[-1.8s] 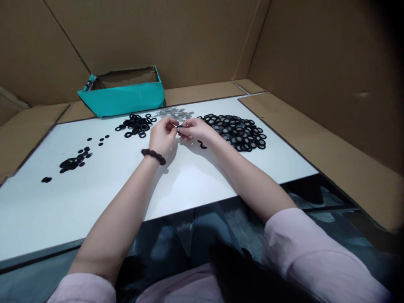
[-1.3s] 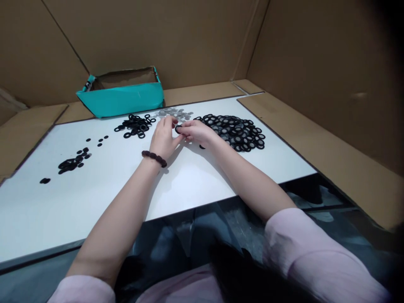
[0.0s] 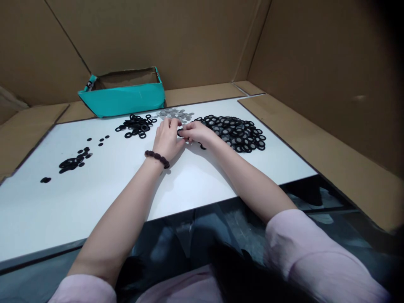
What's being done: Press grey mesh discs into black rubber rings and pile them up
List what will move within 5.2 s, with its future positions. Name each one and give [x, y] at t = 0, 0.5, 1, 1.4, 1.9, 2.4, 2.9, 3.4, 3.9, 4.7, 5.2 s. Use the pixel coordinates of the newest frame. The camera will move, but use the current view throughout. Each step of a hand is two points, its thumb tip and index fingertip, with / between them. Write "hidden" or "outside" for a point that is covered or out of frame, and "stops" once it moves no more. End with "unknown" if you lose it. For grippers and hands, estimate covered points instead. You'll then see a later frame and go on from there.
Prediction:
black rubber ring: hidden hidden hidden [119, 128] [173, 126] [198, 106] [196, 106] [197, 108] [195, 107] [196, 105] [198, 105]
left hand: [182, 138]/[183, 128] [180, 139]/[186, 132] [130, 133]/[128, 130] [124, 128]/[123, 126] [176, 130]/[174, 115] [165, 123]/[164, 119] [171, 121]/[173, 121] [170, 119]/[169, 119] [166, 122]/[171, 118] [165, 117]/[169, 115] [164, 117]/[168, 116]
right hand: [178, 136]/[183, 137] [179, 136]/[181, 137] [205, 115]/[201, 114] [206, 115]/[204, 116] [176, 127]/[177, 131] [200, 107]/[200, 110] [198, 107]/[198, 111] [199, 108]/[199, 112] [198, 108]/[198, 112] [199, 106]/[199, 111] [201, 106]/[200, 109]

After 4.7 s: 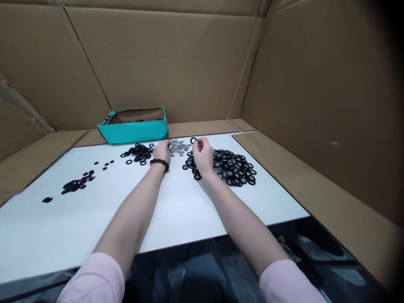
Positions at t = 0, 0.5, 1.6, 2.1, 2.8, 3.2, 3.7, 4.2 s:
black rubber ring: [193, 141] [195, 140] [175, 155] [176, 159] [176, 160] stops
left hand: [167, 146]/[171, 144] [167, 146]/[170, 145] [173, 159]/[170, 155] [175, 161]/[174, 158] [173, 161]/[175, 158] [174, 164]/[174, 166] [173, 162]/[174, 165] [171, 161]/[171, 167]
right hand: [196, 142]/[196, 145] [197, 141]/[197, 144] [177, 155]/[178, 159] [177, 159]/[178, 161] [177, 161]/[178, 164] stops

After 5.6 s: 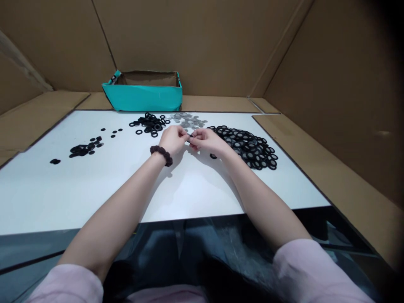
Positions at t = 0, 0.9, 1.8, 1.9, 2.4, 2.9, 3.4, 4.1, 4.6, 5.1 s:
left hand: [187, 137]/[188, 140] [187, 131]/[189, 133] [191, 136]/[190, 139] [191, 135]/[191, 138] [190, 135]/[192, 133] [191, 137]/[190, 139] [189, 135]/[192, 133] stops

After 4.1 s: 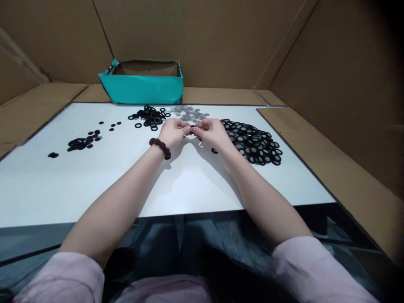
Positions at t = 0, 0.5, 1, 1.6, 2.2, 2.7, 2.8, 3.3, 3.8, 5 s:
left hand: [191, 130]/[191, 131] [191, 128]/[194, 127] [190, 129]/[192, 128] [190, 127]/[192, 128] [187, 123]/[190, 122] [190, 125]/[190, 128] [188, 127]/[190, 130] [190, 126]/[189, 129] [192, 129]/[191, 129] [191, 135]/[195, 134]
right hand: [191, 130]/[195, 133] [189, 131]/[194, 131] [190, 130]/[196, 132] [189, 127]/[197, 128] [187, 129]/[194, 127] [191, 126]/[193, 128] [190, 128]/[193, 128] [190, 126]/[192, 127] [190, 124]/[188, 123] [190, 129]/[185, 128]

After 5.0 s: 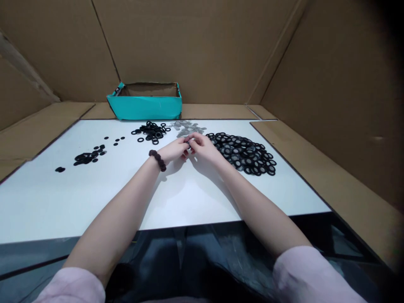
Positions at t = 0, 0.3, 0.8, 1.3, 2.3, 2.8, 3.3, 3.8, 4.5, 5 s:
black rubber ring: [188, 141] [189, 143] [190, 145] [196, 138] hidden hidden hidden hidden hidden hidden
grey mesh disc: [188, 141] [189, 143] [190, 145] [196, 138] hidden hidden hidden hidden hidden hidden
black rubber ring: hidden hidden hidden hidden [155, 132] [204, 130] [205, 128] [200, 132] [189, 129] [188, 131]
left hand: [190, 148]/[194, 148] [191, 147]/[192, 147] [190, 149]/[193, 149] [187, 138]/[186, 139] [159, 132]/[159, 130] [182, 136]/[183, 137] [182, 132]/[181, 133] [182, 130]/[184, 130] [188, 137]/[184, 130] [187, 133]/[182, 127]
right hand: [189, 143]/[185, 142] [189, 143]/[189, 141] [192, 148]/[184, 144] [201, 133]/[195, 135] [213, 129]/[209, 130] [203, 129]/[201, 132] [203, 130]/[203, 133] [198, 129]/[200, 137] [189, 127]/[189, 132] [187, 129]/[189, 134]

